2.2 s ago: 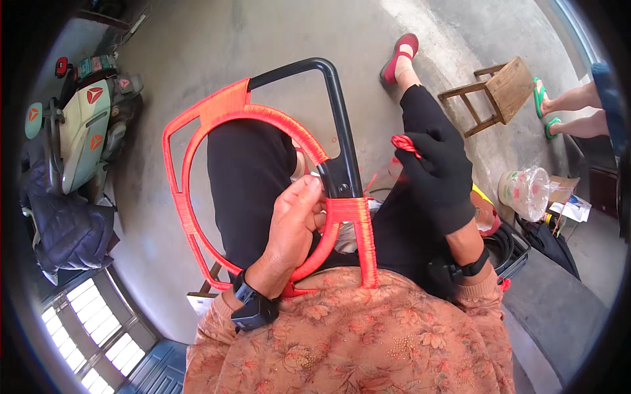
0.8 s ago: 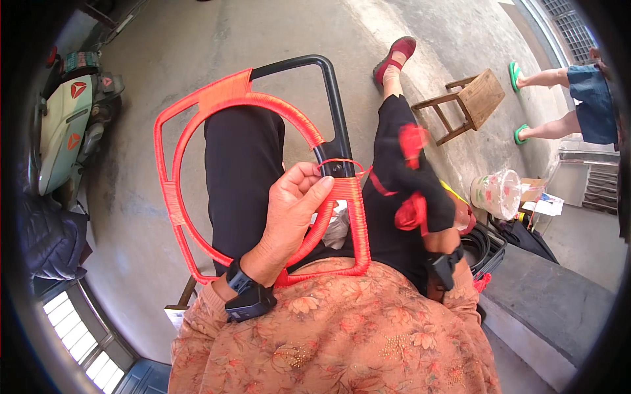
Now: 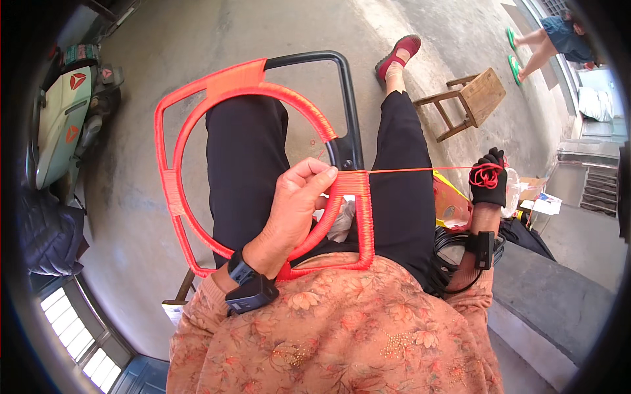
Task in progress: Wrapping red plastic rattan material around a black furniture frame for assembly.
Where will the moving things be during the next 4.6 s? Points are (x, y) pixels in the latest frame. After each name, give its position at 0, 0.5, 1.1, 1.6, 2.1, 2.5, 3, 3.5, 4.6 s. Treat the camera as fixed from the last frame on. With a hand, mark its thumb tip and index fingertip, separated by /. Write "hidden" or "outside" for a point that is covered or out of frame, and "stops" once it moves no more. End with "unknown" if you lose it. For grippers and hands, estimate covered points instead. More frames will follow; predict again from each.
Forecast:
bundle of red plastic rattan: (486, 174) (438, 166) (349, 155) (454, 162) (438, 111) (321, 131) (392, 144) (385, 177) (457, 146)
left hand: (329, 167)/(330, 173) (331, 173)/(334, 171) (311, 165)/(305, 158) (316, 157)/(321, 165) (309, 152)/(323, 157) (309, 156)/(314, 150) (311, 159)/(317, 150) (316, 161)/(320, 154) (311, 156)/(318, 159)
right hand: (454, 181)/(449, 160) (348, 197)/(343, 168) (363, 164)/(358, 141) (453, 149)/(446, 138) (437, 118)/(435, 103) (368, 147)/(361, 134) (402, 150)/(393, 136) (383, 173)/(378, 145) (465, 147)/(456, 134)

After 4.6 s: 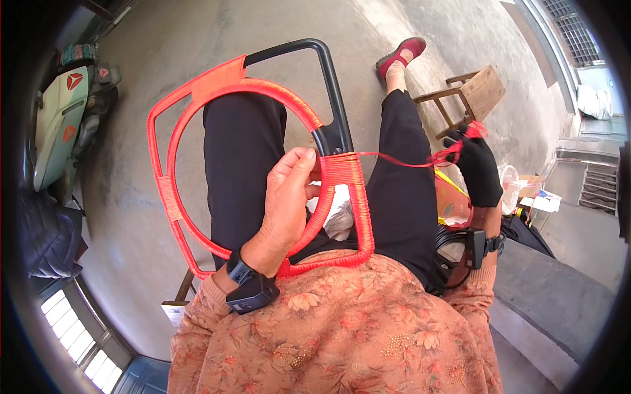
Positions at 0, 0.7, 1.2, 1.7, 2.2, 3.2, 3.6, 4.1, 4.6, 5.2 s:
bundle of red plastic rattan: (458, 144) (304, 164) (436, 138) (383, 165) (401, 134) (329, 119) (302, 115) (511, 119) (516, 157) (392, 159)
left hand: (313, 153)/(320, 156) (304, 163)/(297, 150) (313, 156)/(309, 150) (314, 152)/(317, 154) (320, 156)/(326, 163) (310, 153)/(315, 147) (320, 158)/(326, 154) (317, 151)/(324, 143) (319, 153)/(324, 142) (319, 155)/(323, 153)
right hand: (467, 144)/(458, 131) (326, 161)/(311, 137) (437, 138)/(439, 129) (375, 165)/(368, 172) (390, 133)/(390, 152) (361, 138)/(361, 111) (345, 165)/(336, 155) (532, 155)/(526, 152) (527, 155)/(523, 147) (382, 138)/(378, 152)

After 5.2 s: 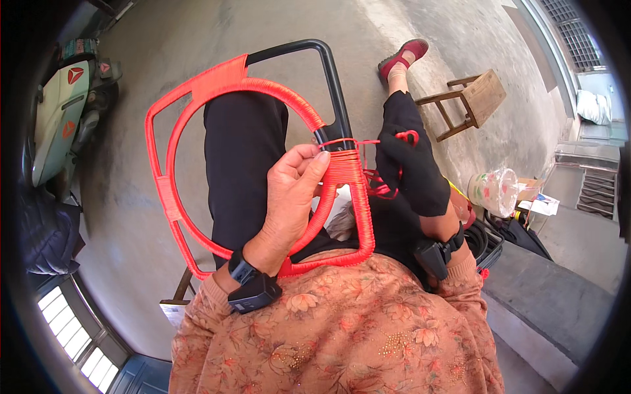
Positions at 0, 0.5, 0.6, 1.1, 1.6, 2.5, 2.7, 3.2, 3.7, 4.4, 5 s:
bundle of red plastic rattan: (394, 160) (409, 164) (399, 162) (304, 153) (398, 132) (396, 145) (389, 147) (374, 156) (425, 154) (295, 133) (405, 121)
left hand: (321, 155)/(325, 153) (316, 151)/(323, 159) (319, 153)/(325, 160) (309, 151)/(311, 147) (308, 154)/(304, 144) (312, 147)/(319, 151) (318, 150)/(325, 156) (324, 158)/(330, 166) (315, 151)/(327, 157) (317, 156)/(323, 156) (322, 150)/(328, 153)
right hand: (385, 139)/(380, 153) (404, 162)/(404, 145) (403, 177)/(398, 157) (346, 141)/(352, 109) (409, 139)/(408, 124) (408, 121)/(392, 121) (406, 118)/(390, 118) (361, 154)/(362, 162) (425, 131)/(425, 120) (345, 163)/(334, 152) (412, 156)/(408, 142)

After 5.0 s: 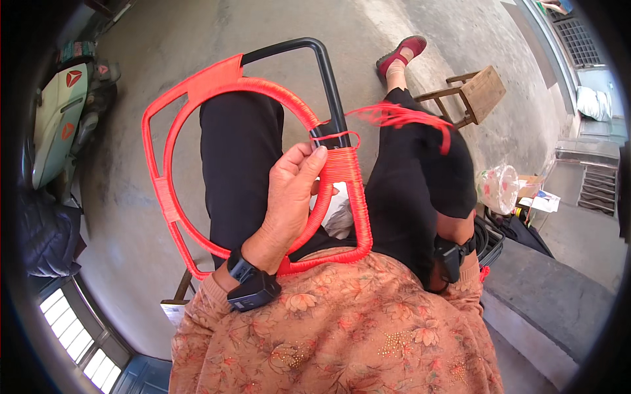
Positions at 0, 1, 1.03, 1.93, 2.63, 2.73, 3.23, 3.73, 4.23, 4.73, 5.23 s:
bundle of red plastic rattan: (406, 118) (301, 131) (300, 133) (346, 150) (337, 154) (396, 110) (379, 129) (439, 145) (408, 161) (295, 149) (413, 129)
left hand: (321, 148)/(328, 150) (318, 148)/(329, 133) (319, 148)/(330, 132) (333, 161)/(323, 131) (332, 158)/(325, 141) (323, 155)/(308, 134) (319, 150)/(319, 148) (311, 148)/(317, 158) (317, 149)/(324, 150) (294, 147)/(295, 142) (305, 148)/(302, 141)
right hand: (413, 154)/(409, 140) (385, 129)/(377, 107) (377, 134)/(369, 112) (358, 159)/(347, 146) (349, 145)/(345, 118) (371, 150)/(367, 122) (376, 138)/(377, 127) (446, 113)/(434, 112) (409, 165)/(398, 150) (359, 123)/(367, 90) (429, 122)/(422, 116)

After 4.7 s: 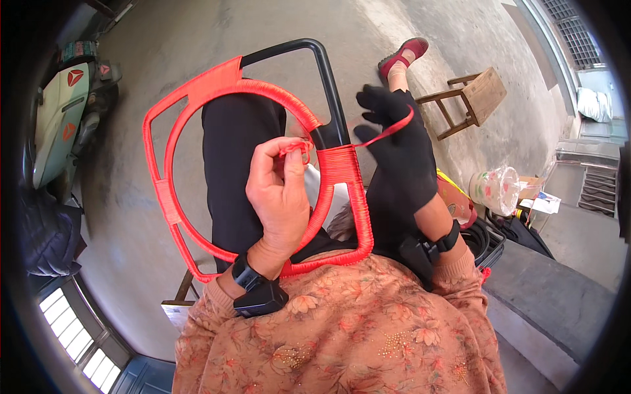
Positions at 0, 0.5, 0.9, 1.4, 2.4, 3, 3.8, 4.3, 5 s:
bundle of red plastic rattan: (297, 151) (414, 130) (418, 157) (406, 144) (310, 159) (288, 111) (386, 157) (379, 153) (343, 151)
left hand: (296, 149)/(297, 144) (307, 150)/(304, 143) (309, 148)/(310, 148) (311, 147)/(316, 149) (276, 138)/(304, 132) (316, 151)/(326, 147) (313, 150)/(316, 147) (318, 152)/(322, 155) (315, 153)/(323, 152)
right hand: (361, 125)/(369, 92) (429, 123)/(423, 117) (421, 130)/(413, 119) (398, 134)/(390, 137) (343, 137)/(318, 121) (336, 168)/(324, 164) (372, 149)/(359, 150) (366, 156)/(362, 163) (340, 191)/(331, 159)

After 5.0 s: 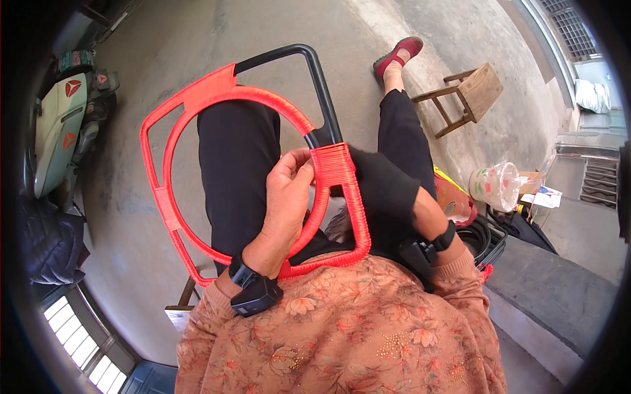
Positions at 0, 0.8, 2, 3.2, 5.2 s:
bundle of red plastic rattan: (337, 154) (297, 154) (350, 121) (368, 118) (328, 133)
left hand: (312, 156)/(319, 155) (292, 152)/(292, 144) (302, 151)/(305, 153) (289, 145)/(291, 140) (301, 153)/(307, 142)
right hand: (338, 193)/(328, 161) (330, 152)/(328, 116) (359, 125)/(343, 125) (384, 124)/(386, 104) (343, 150)/(332, 148)

